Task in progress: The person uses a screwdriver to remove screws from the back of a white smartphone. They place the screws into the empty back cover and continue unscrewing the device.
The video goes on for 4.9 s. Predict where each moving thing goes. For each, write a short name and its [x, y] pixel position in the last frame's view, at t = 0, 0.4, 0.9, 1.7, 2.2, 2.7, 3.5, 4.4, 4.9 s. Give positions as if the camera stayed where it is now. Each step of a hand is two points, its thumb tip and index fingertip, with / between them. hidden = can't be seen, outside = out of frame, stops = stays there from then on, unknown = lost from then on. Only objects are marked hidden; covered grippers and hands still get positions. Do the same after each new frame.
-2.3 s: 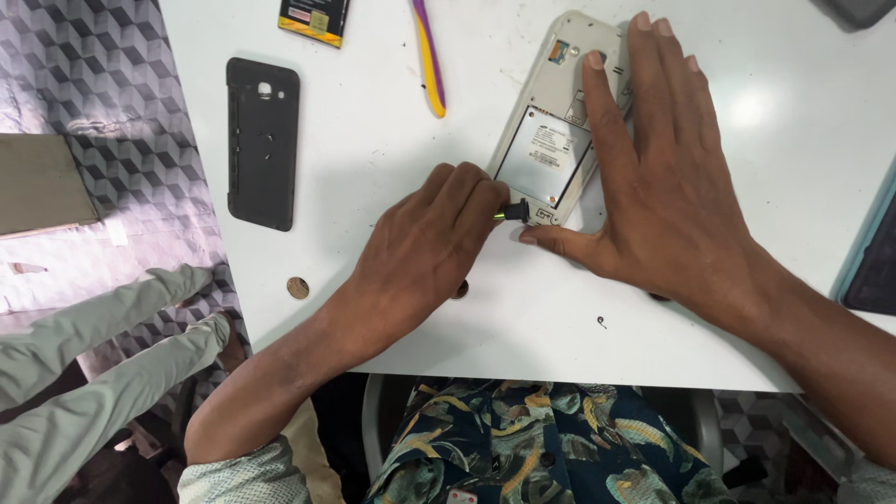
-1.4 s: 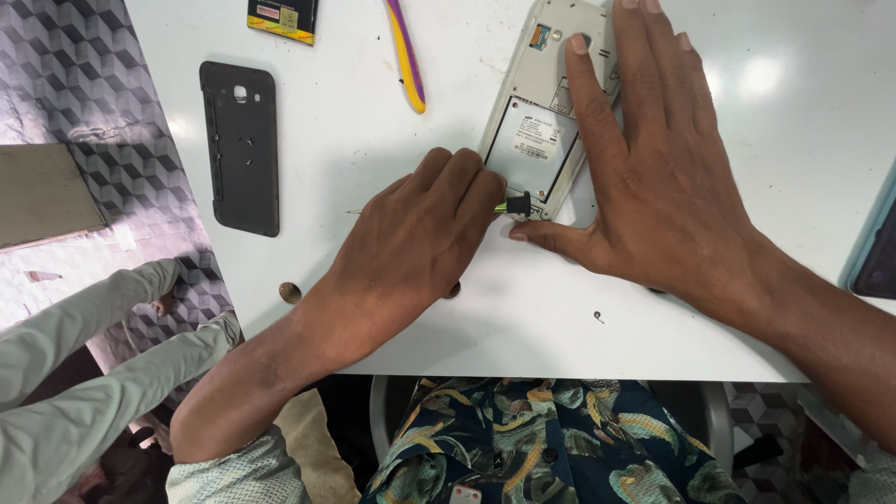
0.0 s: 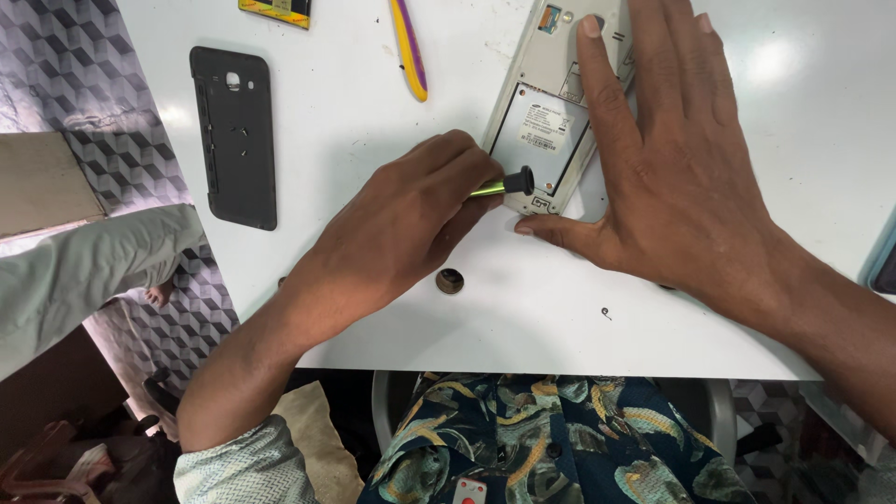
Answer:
green and black screwdriver: [484, 189] [475, 216] [473, 222] [476, 232] [471, 219] [466, 203] [463, 204] [389, 172] [346, 152]
left hand: [495, 210]/[495, 184] [476, 230]/[493, 197] [473, 235]/[494, 198] [472, 243]/[496, 201] [483, 225]/[492, 196] [487, 210]/[490, 188] [484, 213]/[490, 190] [403, 192]/[427, 148] [371, 170]/[298, 111]

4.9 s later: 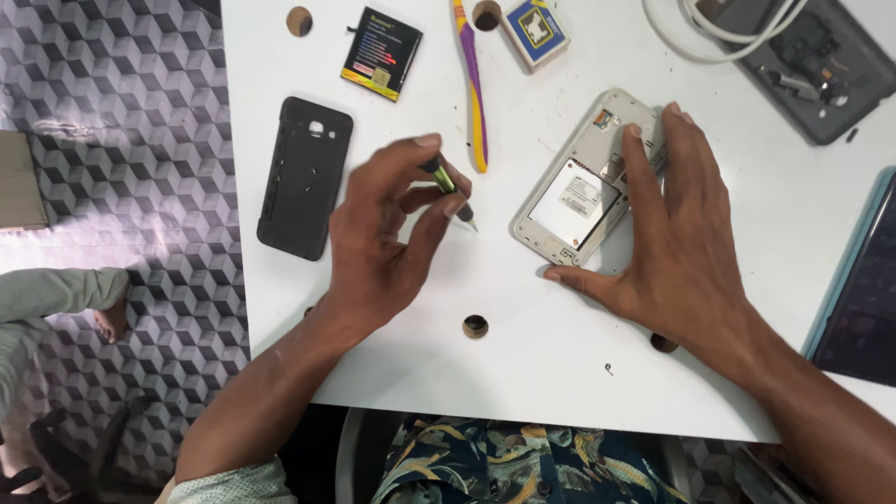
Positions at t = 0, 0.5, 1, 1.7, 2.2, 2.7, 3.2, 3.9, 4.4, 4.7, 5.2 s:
green and black screwdriver: [448, 186] [476, 188] [515, 244] [518, 243] [516, 243] [546, 252] [542, 238] [550, 224] [530, 217] [544, 235] [529, 229]
left hand: [456, 203]/[429, 150] [472, 223]/[479, 185] [531, 260]/[520, 228] [533, 256]/[519, 228] [531, 258]/[520, 227] [546, 269]/[559, 253] [557, 260]/[543, 235] [550, 260]/[545, 209] [541, 241]/[530, 205] [551, 262]/[535, 228] [552, 245]/[530, 216]

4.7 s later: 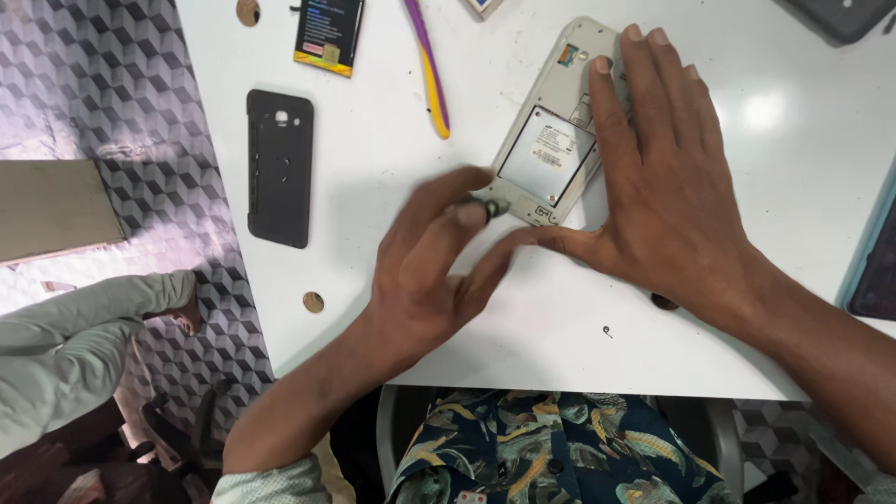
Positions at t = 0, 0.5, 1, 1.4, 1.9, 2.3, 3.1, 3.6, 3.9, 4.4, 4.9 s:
green and black screwdriver: [490, 209] [470, 205] [485, 223] [473, 222] [483, 205] [507, 235] [505, 211] [514, 219] [503, 224] [490, 216] [492, 221]
left hand: [509, 235]/[470, 204] [508, 217]/[455, 193] [499, 230]/[469, 211] [498, 225]/[466, 196] [491, 229]/[467, 199] [511, 241]/[502, 228] [503, 226]/[510, 197] [510, 246]/[517, 211] [514, 255]/[527, 218] [510, 225]/[509, 189] [523, 229]/[512, 202]

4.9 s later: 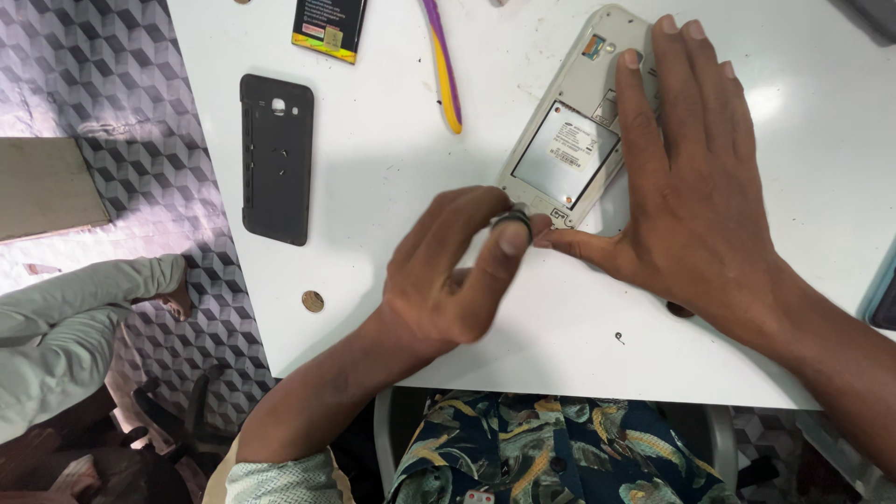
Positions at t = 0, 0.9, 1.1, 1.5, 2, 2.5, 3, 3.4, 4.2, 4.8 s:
green and black screwdriver: [514, 217] [502, 227] [516, 235] [500, 223] [506, 227] [509, 246] [518, 241] [175, 272] [143, 187] [148, 188]
white smartphone: [584, 119] [582, 119] [583, 120] [583, 121] [583, 121] [582, 119] [583, 117] [561, 120] [573, 114] [583, 109]
left hand: [543, 226]/[542, 200] [529, 235]/[515, 217] [529, 258]/[517, 235] [534, 243]/[507, 214] [524, 249]/[506, 223] [524, 283]/[508, 253] [520, 265]/[515, 242] [238, 273]/[9, 289] [176, 183]/[70, 203] [189, 182]/[81, 204]
right hand: [545, 245]/[631, 70] [546, 251]/[628, 75] [547, 250]/[626, 73] [548, 251]/[630, 74] [548, 252]/[629, 73] [548, 255]/[627, 73] [547, 248]/[624, 67] [533, 241]/[605, 59] [551, 222]/[616, 54] [568, 215]/[635, 50]

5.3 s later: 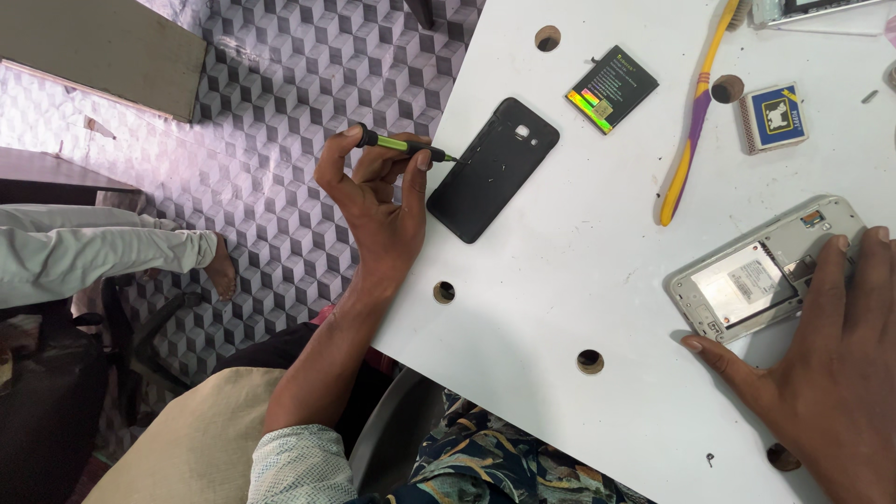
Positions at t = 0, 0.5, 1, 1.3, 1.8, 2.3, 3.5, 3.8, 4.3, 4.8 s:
green and black screwdriver: [405, 146] [404, 147] [580, 237] [659, 239] [642, 227] [638, 228] [640, 233] [642, 236] [648, 257] [666, 302]
white smartphone: [764, 270] [762, 265] [746, 265] stops
left hand: [426, 147]/[360, 118] [421, 153]/[357, 128] [576, 258]/[547, 194] [653, 262]/[649, 188] [641, 246]/[629, 175] [634, 245]/[623, 177] [636, 249]/[626, 183] [638, 254]/[625, 188] [643, 278]/[648, 218] [692, 327]/[675, 307]
right hand: [698, 343]/[839, 250] [687, 349]/[833, 244] [683, 359]/[813, 252] [684, 357]/[812, 258] [685, 363]/[812, 262] stops

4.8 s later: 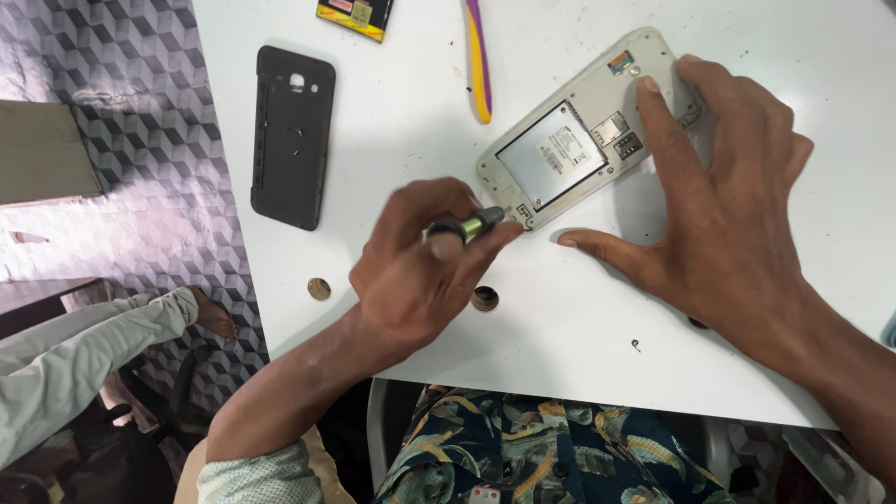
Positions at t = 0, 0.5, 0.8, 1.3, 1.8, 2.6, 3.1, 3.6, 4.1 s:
green and black screwdriver: [472, 225] [492, 230] [484, 223] [475, 221] [487, 218] [479, 200] [475, 206] stops
white smartphone: [588, 129] [588, 128] [586, 130] [582, 143] [588, 162] [598, 158] stops
left hand: [521, 237]/[473, 230] [509, 232]/[468, 234] [525, 232]/[486, 219] [500, 235]/[477, 230] [483, 240]/[472, 221] [488, 223]/[482, 205] [507, 219]/[474, 224] [505, 233]/[486, 227] [499, 229]/[483, 222]
right hand: [573, 260]/[640, 100] [575, 256]/[641, 98] [579, 252]/[643, 98] [578, 230]/[660, 111] [577, 244]/[647, 79] [578, 238]/[654, 88] stops

